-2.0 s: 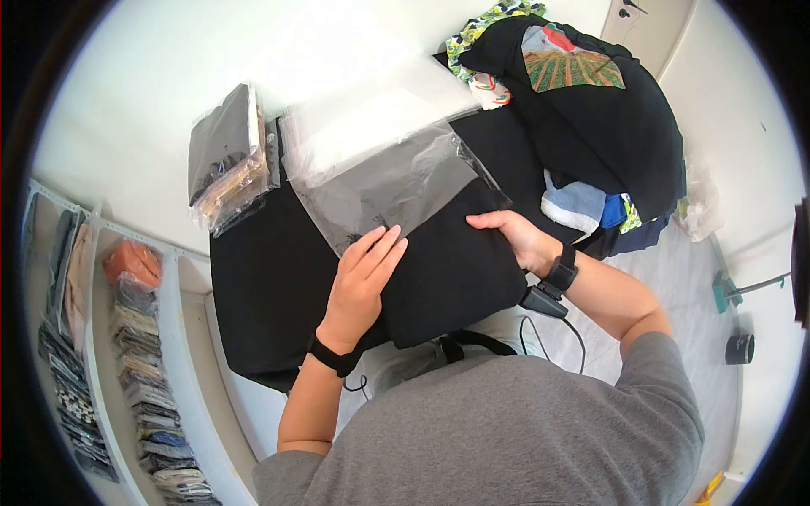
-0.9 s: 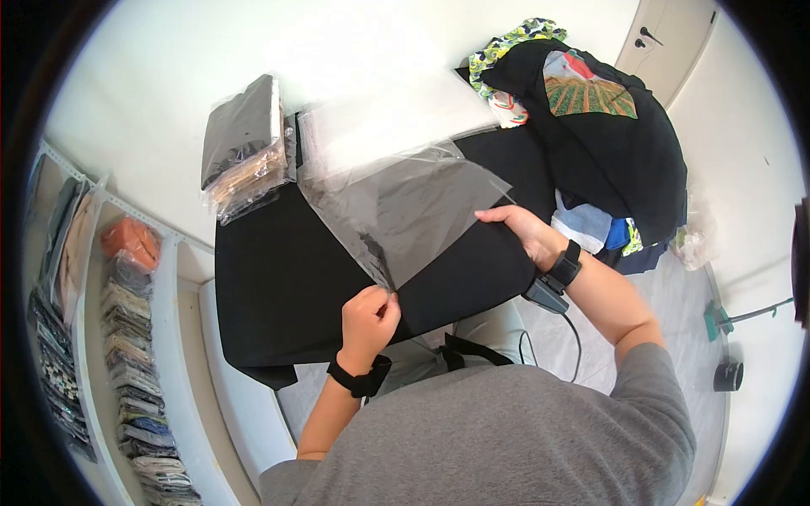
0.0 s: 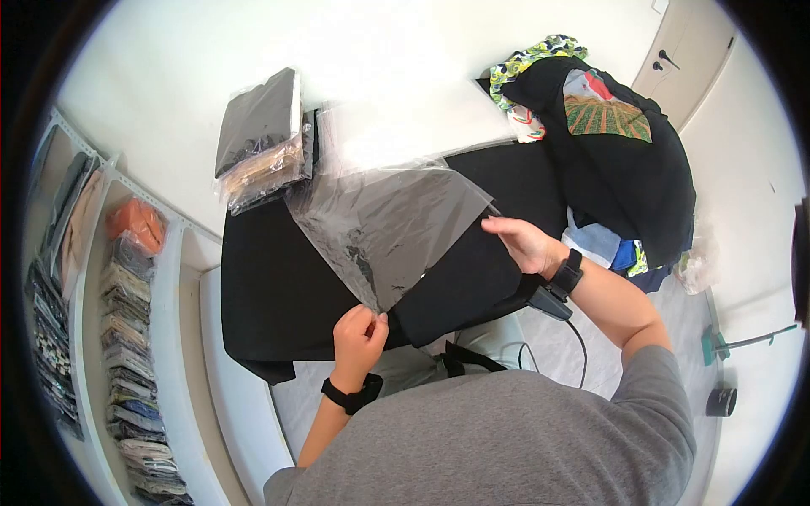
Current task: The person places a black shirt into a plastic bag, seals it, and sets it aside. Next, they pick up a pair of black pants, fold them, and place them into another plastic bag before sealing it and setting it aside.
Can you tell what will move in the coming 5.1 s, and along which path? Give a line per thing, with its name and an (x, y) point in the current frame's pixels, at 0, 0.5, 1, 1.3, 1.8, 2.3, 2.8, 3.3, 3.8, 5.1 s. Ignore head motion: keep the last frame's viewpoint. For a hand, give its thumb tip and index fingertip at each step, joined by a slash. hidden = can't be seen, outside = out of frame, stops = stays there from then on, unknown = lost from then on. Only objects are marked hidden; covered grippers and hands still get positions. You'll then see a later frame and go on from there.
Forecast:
folded black shirt: (449, 259) (434, 247) (460, 234) (462, 228) (474, 224) (492, 221) (481, 219) (460, 204) (433, 203) (440, 206)
clear plastic bag: (390, 230) (386, 232) (436, 227) (446, 224) (462, 221) (490, 224) (480, 230) (467, 229) (451, 229) (470, 223)
left hand: (381, 317)/(368, 331) (379, 327)/(374, 332) (408, 311)/(399, 324) (418, 305)/(408, 320) (453, 304)/(440, 320) (494, 322)/(478, 332) (454, 293)/(451, 315) (455, 316)/(448, 335) (462, 332)/(447, 350) (558, 267)/(553, 254)
right hand: (483, 227)/(463, 222) (463, 238)/(448, 235) (494, 230)/(488, 234) (491, 229)/(479, 229) (498, 225)/(486, 223) (510, 224)/(503, 224) (501, 219)/(484, 229) (474, 212)/(462, 209) (442, 212)/(434, 209) (483, 201)/(488, 218)

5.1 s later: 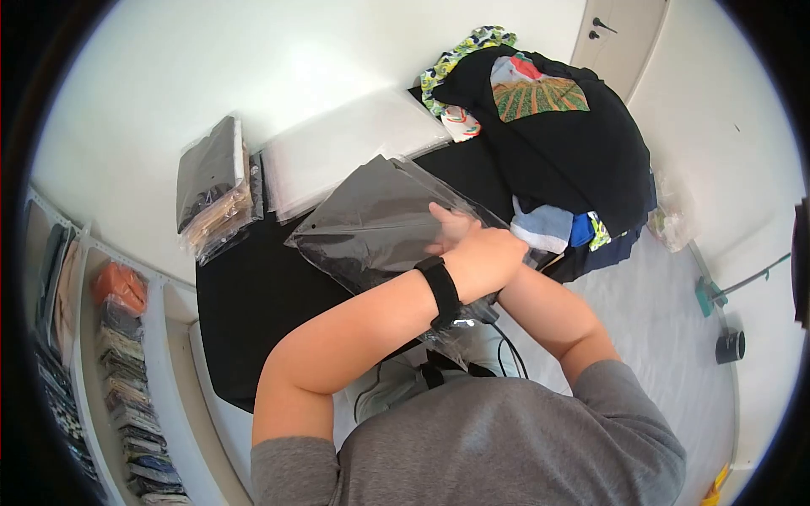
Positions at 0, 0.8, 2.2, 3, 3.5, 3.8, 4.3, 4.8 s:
clear plastic bag: (405, 234) (399, 255) (394, 275) (396, 267) stops
left hand: (501, 258)/(496, 246) (337, 292)/(344, 310) (316, 305)/(325, 320) (316, 308)/(324, 322) (318, 308)/(325, 322) (311, 313)/(321, 318) (327, 332)/(332, 309) (324, 319)/(326, 309)
right hand: (423, 209)/(435, 223) (398, 222)/(395, 231) (484, 257)/(490, 274) (465, 236)/(471, 250) (473, 233)/(473, 243) (489, 240)/(486, 230) (480, 270)/(459, 259) (479, 254)/(469, 252)

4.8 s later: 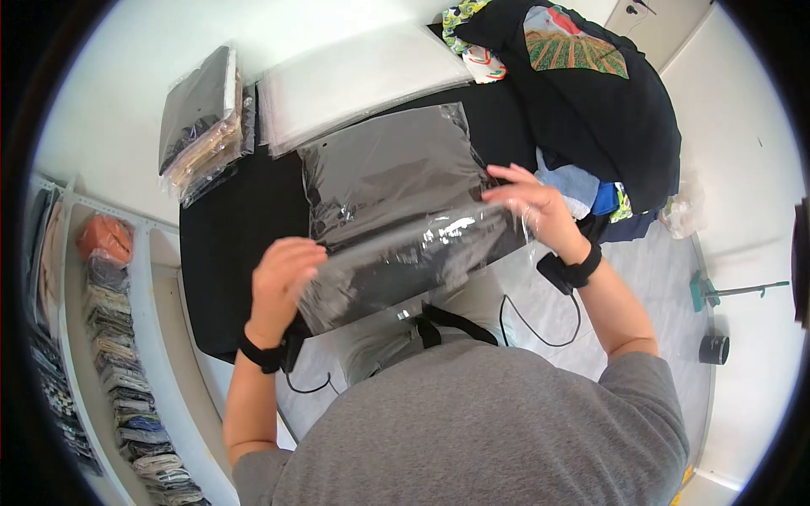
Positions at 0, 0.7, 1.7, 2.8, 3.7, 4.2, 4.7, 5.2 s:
folded black shirt: (392, 175) (353, 104) (397, 204) (394, 202) stops
clear plastic bag: (405, 213) (346, 77) (391, 195) (398, 199) (391, 196) stops
left hand: (316, 271)/(319, 258) (189, 64)/(215, 78) (284, 240)/(308, 260) (304, 230)/(312, 258) (369, 237)/(383, 195) (366, 232)/(381, 195) (351, 218)/(365, 182) (350, 215)/(364, 183)
right hand: (502, 208)/(489, 204) outside/(478, 19) (506, 189)/(493, 218) (405, 236)/(391, 205) (432, 224)/(402, 193) (432, 221)/(400, 191) (428, 193)/(396, 176) (426, 191)/(398, 177)

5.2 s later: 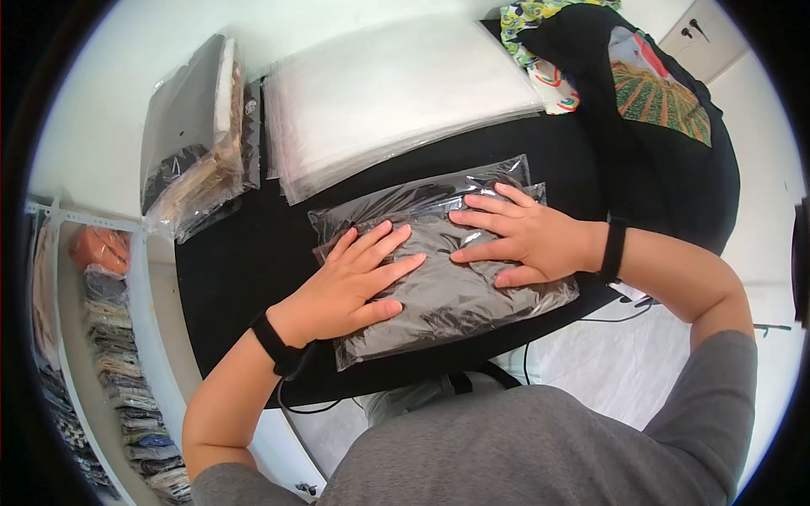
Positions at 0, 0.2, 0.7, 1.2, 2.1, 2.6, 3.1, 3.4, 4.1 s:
folded black shirt: (439, 266) (439, 266) (436, 264) (450, 250) (405, 179) (415, 236) (416, 241) (419, 242) (241, 173)
clear plastic bag: (439, 263) (439, 263) (437, 264) (450, 251) (405, 179) (415, 236) (416, 241) (419, 243) (241, 173)
left hand: (401, 311)/(416, 261) (399, 310)/(420, 262) (360, 304)/(357, 267) (365, 350)/(379, 311) (327, 274)/(314, 229) (332, 292)/(319, 296) (309, 269)/(336, 276) (344, 283)/(357, 274) (158, 300)/(176, 262)
right hand: (497, 285)/(462, 259) (498, 288)/(458, 254) (523, 333)/(515, 295) (553, 331)/(542, 273) (511, 254)/(502, 202) (515, 260)/(522, 229) (523, 261)/(520, 266) (531, 259)/(525, 263) (448, 40)/(416, 88)

